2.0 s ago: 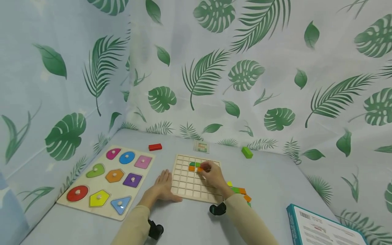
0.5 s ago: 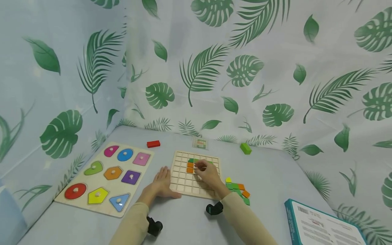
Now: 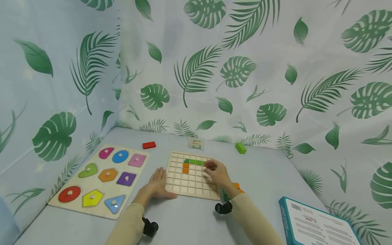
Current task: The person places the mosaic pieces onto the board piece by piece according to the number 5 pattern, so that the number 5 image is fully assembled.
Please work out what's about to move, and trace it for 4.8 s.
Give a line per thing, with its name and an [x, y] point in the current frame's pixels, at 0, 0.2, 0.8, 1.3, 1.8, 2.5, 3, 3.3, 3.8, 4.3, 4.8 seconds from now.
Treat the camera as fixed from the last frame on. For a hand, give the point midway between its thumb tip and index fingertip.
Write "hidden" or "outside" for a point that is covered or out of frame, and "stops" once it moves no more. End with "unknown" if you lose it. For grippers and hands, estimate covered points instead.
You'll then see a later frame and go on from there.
orange square tile: [236, 186] [236, 186] [236, 186] [236, 186] [236, 186] [236, 182] [228, 175] [219, 175] [209, 172] [198, 170] [192, 172]
right hand: [211, 166] [216, 166] [231, 172] [242, 177] [243, 181] [243, 179] [235, 173] [226, 172] [216, 170] [204, 168] [199, 170]

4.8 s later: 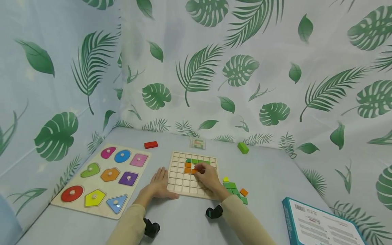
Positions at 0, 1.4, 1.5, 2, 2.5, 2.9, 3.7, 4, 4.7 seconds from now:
orange square tile: [244, 192] [244, 192] [244, 192] [244, 192] [244, 192] [244, 192] [243, 187] [241, 185] [226, 179]
right hand: [201, 170] [228, 171] [229, 171] [242, 176] [249, 181] [249, 188] [250, 184] [248, 182] [233, 177]

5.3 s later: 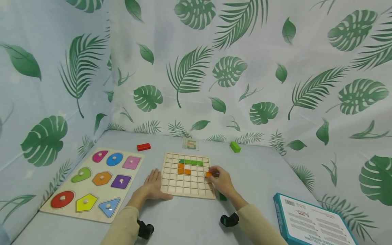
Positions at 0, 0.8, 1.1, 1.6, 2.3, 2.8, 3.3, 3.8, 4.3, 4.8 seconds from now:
orange square tile: [208, 175] [196, 172] stops
right hand: [216, 172] [203, 169] [202, 169] [201, 170] [216, 167] [224, 169] [224, 174] stops

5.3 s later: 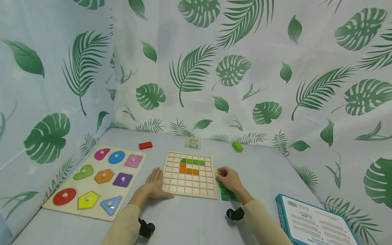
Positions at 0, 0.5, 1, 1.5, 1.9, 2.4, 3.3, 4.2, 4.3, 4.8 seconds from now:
yellow rounded tile: [217, 175] [211, 170] [205, 172] stops
green square tile: [221, 184] [221, 184] [221, 184] [221, 184] [221, 184] [221, 184] [221, 184] [221, 181] [221, 181] [217, 174]
right hand: [223, 173] [217, 168] [210, 169] [208, 170] [209, 168] [223, 168] [228, 176] [227, 178] [227, 177] [223, 171]

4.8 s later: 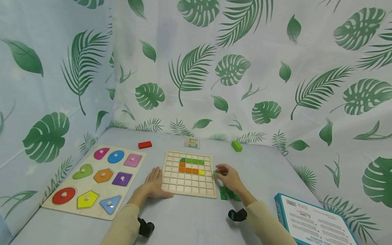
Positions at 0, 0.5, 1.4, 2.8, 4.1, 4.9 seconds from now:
green square tile: [216, 174] [207, 174] [202, 178] stops
green square tile: [237, 197] [237, 197] [237, 197] [237, 197] [237, 197] [233, 190]
right hand: [222, 170] [214, 172] [208, 174] [234, 180] [244, 196] [241, 185]

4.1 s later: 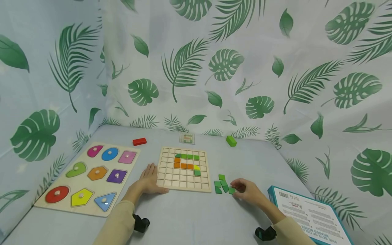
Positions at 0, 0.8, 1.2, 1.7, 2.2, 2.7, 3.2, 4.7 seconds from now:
green square tile: [232, 191] [227, 184] [218, 180] [210, 178] [202, 178] [198, 179] stops
right hand: [238, 189] [236, 178] [227, 177] [218, 175] [210, 176] [206, 177] [206, 177] [226, 178]

